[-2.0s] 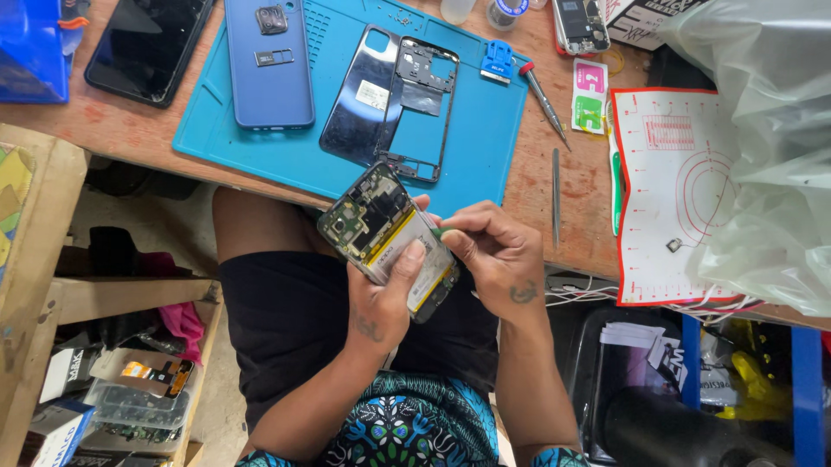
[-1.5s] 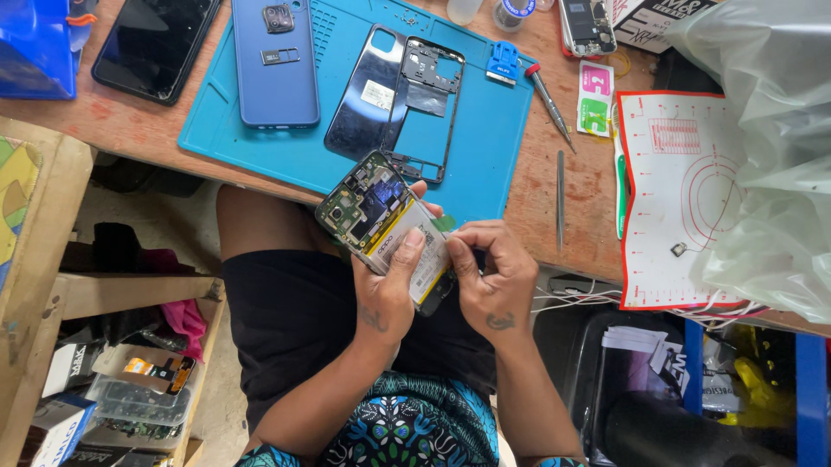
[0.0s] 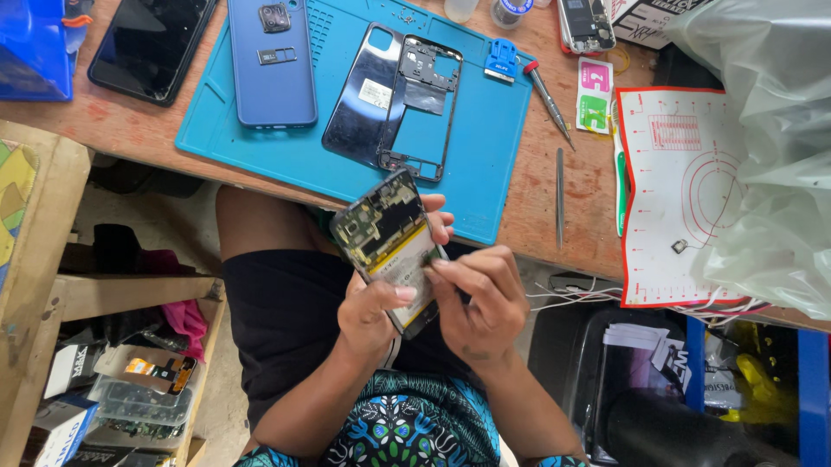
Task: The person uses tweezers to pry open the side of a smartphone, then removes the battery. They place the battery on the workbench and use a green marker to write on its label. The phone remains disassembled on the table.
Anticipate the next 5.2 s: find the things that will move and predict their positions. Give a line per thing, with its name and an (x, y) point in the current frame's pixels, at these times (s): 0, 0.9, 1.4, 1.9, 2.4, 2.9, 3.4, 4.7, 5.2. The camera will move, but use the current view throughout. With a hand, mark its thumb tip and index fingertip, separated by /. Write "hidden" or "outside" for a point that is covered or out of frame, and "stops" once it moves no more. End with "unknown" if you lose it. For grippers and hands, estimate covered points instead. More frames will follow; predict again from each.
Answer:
opened smartphone body: (393, 250) (416, 251) (421, 247) (425, 245) (426, 242) (429, 241) (431, 244) (429, 236) (429, 258)
white and yellow phone battery: (405, 272) (421, 274) (421, 271) (424, 266) (423, 262) (424, 263) (427, 267) (427, 259) (426, 282)
left hand: (401, 296)/(431, 199) (451, 294)/(455, 228) (455, 281)/(457, 212) (463, 279)/(457, 211) (460, 274)/(456, 213) (464, 280)/(470, 224) (467, 289)/(476, 233) (466, 273)/(466, 208) (464, 312)/(472, 249)
right hand: (425, 271)/(439, 263) (437, 290)/(455, 256) (450, 266)/(459, 255) (449, 274)/(451, 241) (450, 269)/(455, 260) (455, 281)/(454, 267) (459, 288)/(465, 283) (458, 276)/(449, 265) (454, 310)/(462, 305)

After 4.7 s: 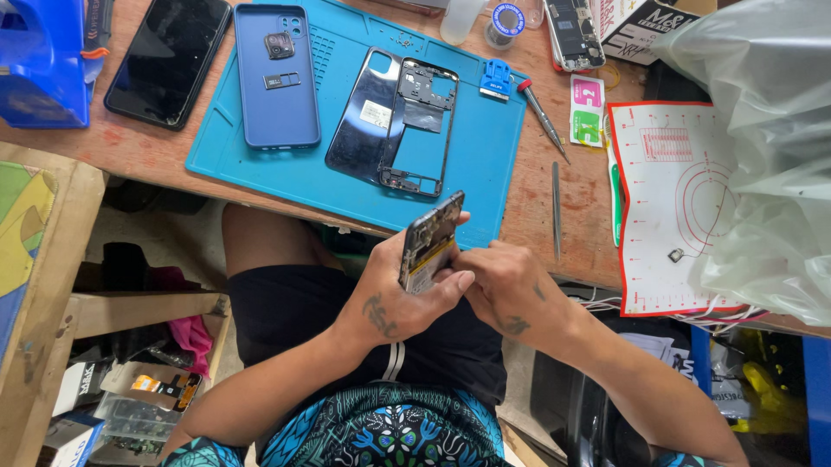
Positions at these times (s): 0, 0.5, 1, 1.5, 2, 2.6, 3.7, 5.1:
opened smartphone body: (431, 246) (432, 267) (439, 275) (441, 277) (442, 279) (424, 266) (436, 274) (435, 326)
white and yellow phone battery: (430, 269) (429, 291) (436, 301) (437, 304) (439, 305) (430, 289) (433, 301) (436, 349)
left hand: (467, 281)/(465, 219) (467, 319)/(473, 259) (473, 333)/(478, 269) (473, 333)/(481, 271) (474, 336)/(481, 272) (410, 254)/(465, 224) (465, 326)/(480, 260) (444, 373)/(477, 320)
right hand: (460, 285)/(451, 274) (458, 318)/(465, 313) (462, 328)/(464, 322) (462, 332)/(475, 330) (464, 330)/(493, 327) (461, 321)/(476, 287) (460, 327)/(470, 331) (451, 373)/(481, 372)

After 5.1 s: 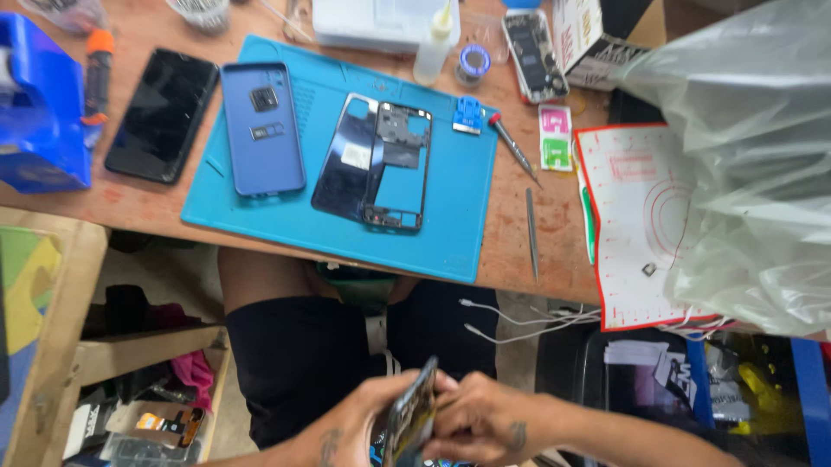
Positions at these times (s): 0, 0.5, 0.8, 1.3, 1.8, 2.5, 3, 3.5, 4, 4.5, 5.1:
opened smartphone body: (412, 418) (410, 419) (416, 416) (431, 375) (436, 347) (430, 298) (426, 268) (413, 210) (414, 227) (387, 402) (367, 331)
white and yellow phone battery: (414, 441) (421, 445) (426, 444) (440, 401) (443, 367) (438, 318) (435, 287) (423, 230) (424, 236) (404, 431) (414, 407)
left hand: outside/(451, 402) (437, 428)/(433, 417) (432, 464)/(437, 414) (436, 456)/(450, 368) (437, 417)/(453, 340) (437, 358)/(451, 287) (436, 317)/(449, 260) (425, 249)/(437, 191) (434, 288)/(435, 204) (390, 429)/(431, 387) (396, 407)/(405, 315)
right hand: (431, 453)/(459, 448) (443, 465)/(471, 465) (442, 458)/(476, 454) (453, 418)/(502, 408) (454, 386)/(500, 377) (452, 332)/(498, 324) (451, 307)/(497, 299) (444, 239)/(463, 253) (440, 257)/(457, 256) (434, 444)/(494, 426) (483, 428)/(482, 416)

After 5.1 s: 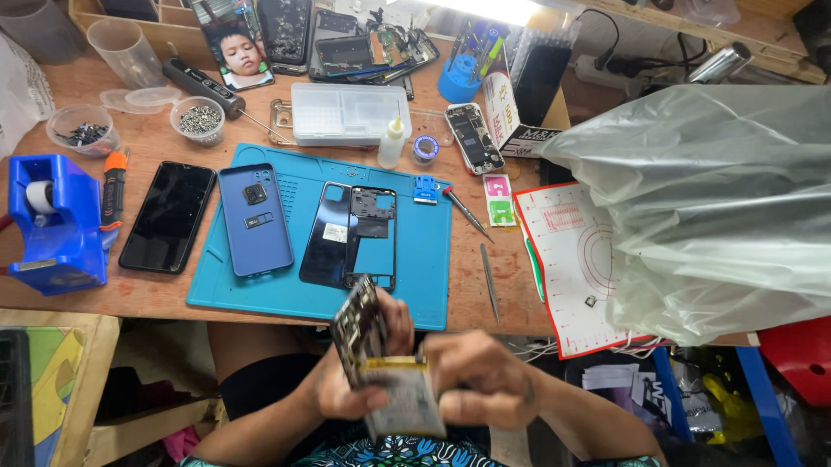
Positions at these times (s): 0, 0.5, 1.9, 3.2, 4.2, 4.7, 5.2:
opened smartphone body: (361, 340) (379, 255) (294, 202) (347, 113) (337, 109) stops
white and yellow phone battery: (403, 398) (439, 281) (445, 255) (436, 254) (437, 270) (429, 272) (427, 274)
left hand: (388, 397)/(391, 326) (430, 276)/(383, 227) (260, 171)/(302, 165) (327, 100)/(320, 84) (418, 269)/(421, 272) (408, 269)/(415, 276) (408, 266)/(413, 275)
right hand: (457, 407)/(458, 403) (430, 285)/(435, 274) (438, 251)/(437, 246) (434, 249)/(430, 247) (438, 273)/(432, 263) (454, 271)/(435, 274) (449, 278)/(437, 271)

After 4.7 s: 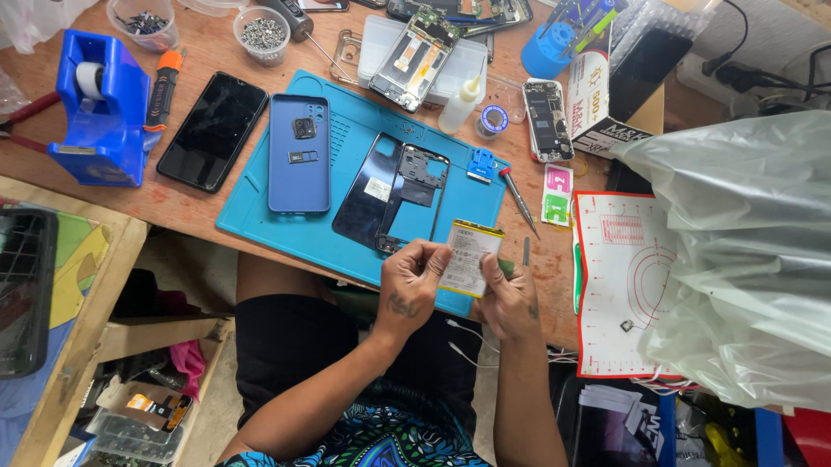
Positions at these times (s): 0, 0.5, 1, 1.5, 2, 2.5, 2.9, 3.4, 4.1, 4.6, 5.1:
white and yellow phone battery: (470, 258) (467, 259) (488, 250) (464, 238) (451, 240) (452, 238) (452, 238) (455, 241) (447, 238) stops
black phone midframe: (414, 198) (414, 198) (416, 200) (402, 180) (398, 185) stops
yellow-green marker: (595, 31) (595, 31) (595, 31) (595, 31) (595, 31) (595, 31) (595, 31) (595, 31) (596, 21) (613, 47) (533, 221)
left hand: (449, 249)/(453, 258) (450, 246)/(452, 257) (439, 266)/(422, 221) (414, 248)/(411, 211) (445, 290)/(451, 264) (452, 292)/(458, 259) (449, 292)/(454, 255) (455, 287)/(456, 258) (460, 286)/(458, 269) (454, 278)/(452, 264) (448, 290)/(456, 263)
right hand: (494, 262)/(472, 260) (487, 268)/(475, 257) (498, 257)/(521, 225) (471, 253)/(489, 218) (460, 257)/(480, 227) (486, 246)/(495, 221) (476, 270)/(464, 246) (479, 245)/(481, 229) outside (616, 69)/(624, 65) (528, 233)/(521, 211)

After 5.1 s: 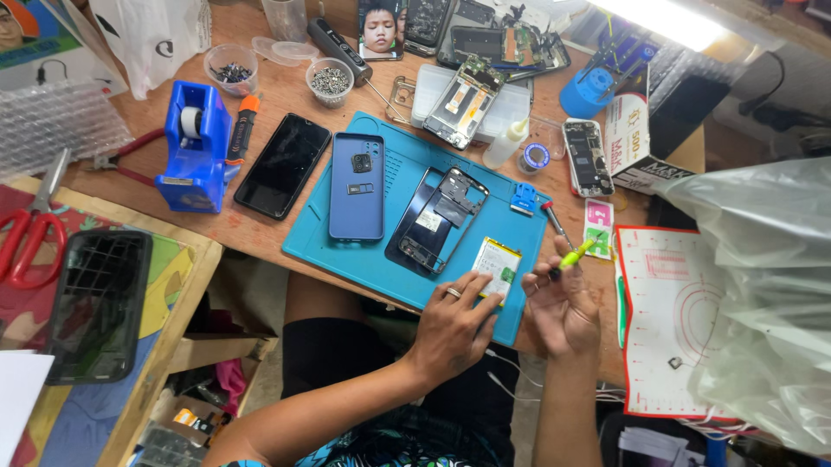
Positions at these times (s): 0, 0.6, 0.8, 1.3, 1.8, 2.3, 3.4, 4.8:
yellow-green marker: (575, 256) (526, 244) (516, 236) (505, 231) (506, 232) (499, 251) (487, 282) (557, 259)
left hand: (492, 320)/(500, 295) (489, 329)/(494, 295) (487, 333)/(493, 295) (487, 337)/(492, 297) (487, 337)/(493, 296) (489, 336)/(491, 295) (489, 339)/(487, 301) (498, 333)/(505, 297)
right hand: (570, 268)/(562, 246) (510, 248)/(520, 235) (502, 243)/(510, 230) (491, 240)/(497, 231) (494, 244)/(500, 236) (486, 253)/(494, 243) (477, 280)/(482, 270) (538, 260)/(545, 252)

